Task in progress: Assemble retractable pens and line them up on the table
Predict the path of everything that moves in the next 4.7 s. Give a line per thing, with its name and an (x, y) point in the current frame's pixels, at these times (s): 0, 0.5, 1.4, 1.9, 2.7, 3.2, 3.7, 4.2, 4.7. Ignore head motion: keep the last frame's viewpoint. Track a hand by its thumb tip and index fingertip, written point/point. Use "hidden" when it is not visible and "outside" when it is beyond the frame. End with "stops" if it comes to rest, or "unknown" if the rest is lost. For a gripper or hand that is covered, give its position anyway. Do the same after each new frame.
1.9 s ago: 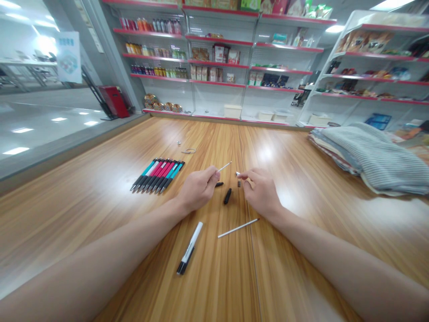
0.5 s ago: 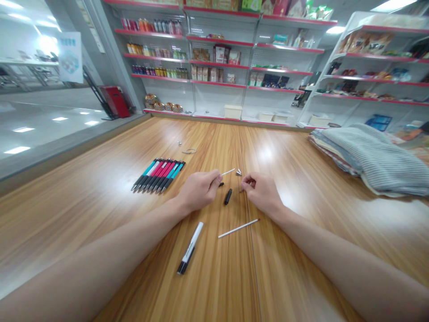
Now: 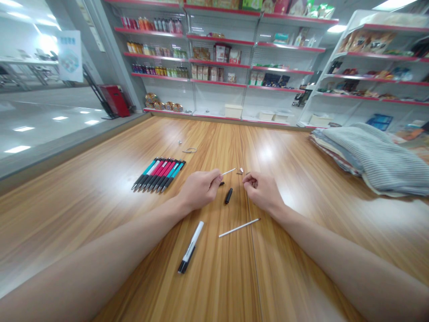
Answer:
black pen grip section: (229, 196) (229, 196) (229, 196) (229, 196) (229, 196) (230, 199) (246, 174) (247, 173) (243, 175)
small pen spring: (245, 183) (247, 180) (241, 181) (240, 183) (231, 180) (228, 167) (230, 173) (231, 179) (229, 179)
right hand: (248, 185)/(244, 184) (268, 208)/(260, 201) (243, 184)/(244, 185) (245, 182)/(244, 184) (237, 191)/(240, 167) (235, 200)/(229, 199) (247, 178)/(243, 165) (255, 171)/(255, 169) (251, 174)/(251, 173)

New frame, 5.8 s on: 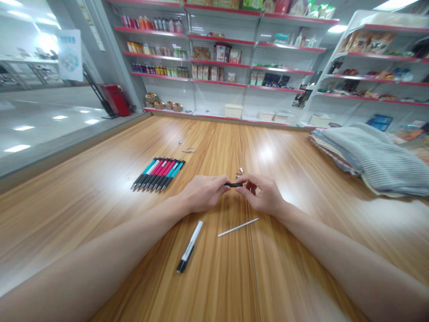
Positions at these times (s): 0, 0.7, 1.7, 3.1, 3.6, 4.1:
left hand: (228, 189)/(228, 186) (230, 191)/(228, 188) (224, 191)/(222, 195) (230, 194)/(230, 190) stops
right hand: (239, 188)/(238, 184) (239, 188)/(247, 197) (236, 191)/(243, 196) (238, 190)/(244, 197) (237, 191)/(239, 194) (237, 189)/(243, 196)

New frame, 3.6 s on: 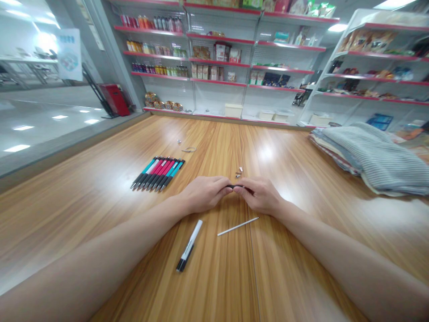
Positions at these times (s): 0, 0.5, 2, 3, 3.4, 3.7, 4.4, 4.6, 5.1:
right hand: (237, 190)/(239, 193) (236, 188)/(243, 196) (238, 192)/(236, 190) (237, 190)/(243, 197) (236, 190)/(244, 198) (236, 193)/(239, 196) (236, 192)/(245, 199) (235, 194)/(238, 194) (236, 194)/(238, 195)

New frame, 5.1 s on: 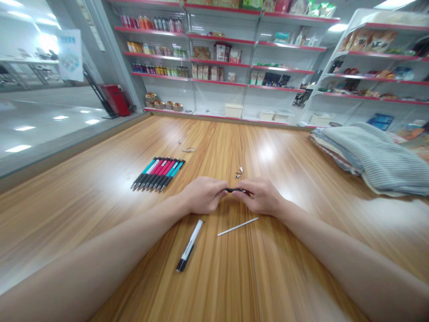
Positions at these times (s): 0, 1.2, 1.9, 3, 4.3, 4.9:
teal pen barrel with white refill: (224, 189) (223, 189) (226, 187) (215, 180) (201, 164) (202, 164)
black pen grip section: (233, 190) (233, 189) (232, 187) (224, 177) (200, 151) (209, 155)
left hand: (225, 194)/(224, 195) (225, 193)/(224, 194) (223, 192)/(227, 193) (222, 184)/(215, 184) (206, 156)/(207, 166) (211, 162)/(212, 167)
right hand: (236, 194)/(239, 195) (235, 194)/(235, 192) (236, 187)/(245, 196) (246, 177)/(240, 170) (240, 185)/(237, 184) (241, 185)/(238, 185)

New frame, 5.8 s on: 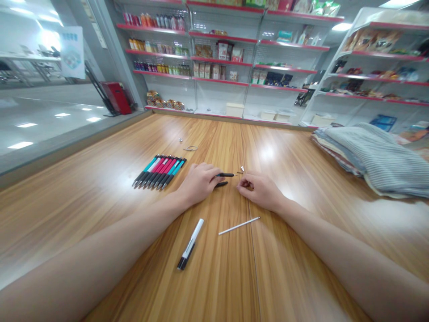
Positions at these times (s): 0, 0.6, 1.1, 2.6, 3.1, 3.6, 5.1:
teal pen barrel with white refill: (217, 175) (217, 176) (219, 178) (223, 175) (223, 176) (221, 180) (223, 184)
black pen grip section: (227, 174) (227, 176) (229, 178) (233, 178) (234, 179) (233, 181) (233, 186)
left hand: (223, 179)/(222, 179) (223, 180)/(223, 179) (226, 182)/(223, 181) (227, 180)/(225, 177) (225, 181)/(226, 178) (227, 183)/(229, 179) (228, 186)/(229, 186)

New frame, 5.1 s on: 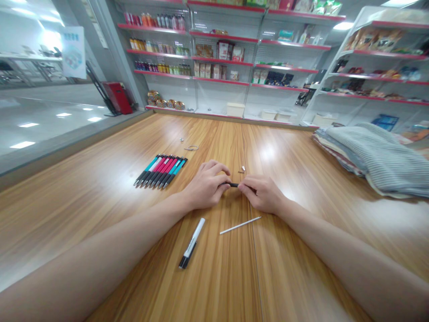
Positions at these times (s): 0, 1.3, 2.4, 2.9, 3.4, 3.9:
teal pen barrel with white refill: (225, 183) (217, 174) (203, 158) (206, 159) (207, 165) (204, 164)
black pen grip section: (234, 185) (226, 170) (205, 150) (214, 157) (209, 171) hidden
silver cone pen tip: hidden (235, 167) (206, 142) (218, 155) (211, 175) hidden
left hand: (229, 185)/(231, 186) (225, 175)/(225, 172) (209, 155)/(209, 160) (215, 162)/(217, 157) (206, 169)/(215, 171) (205, 163)/(210, 167)

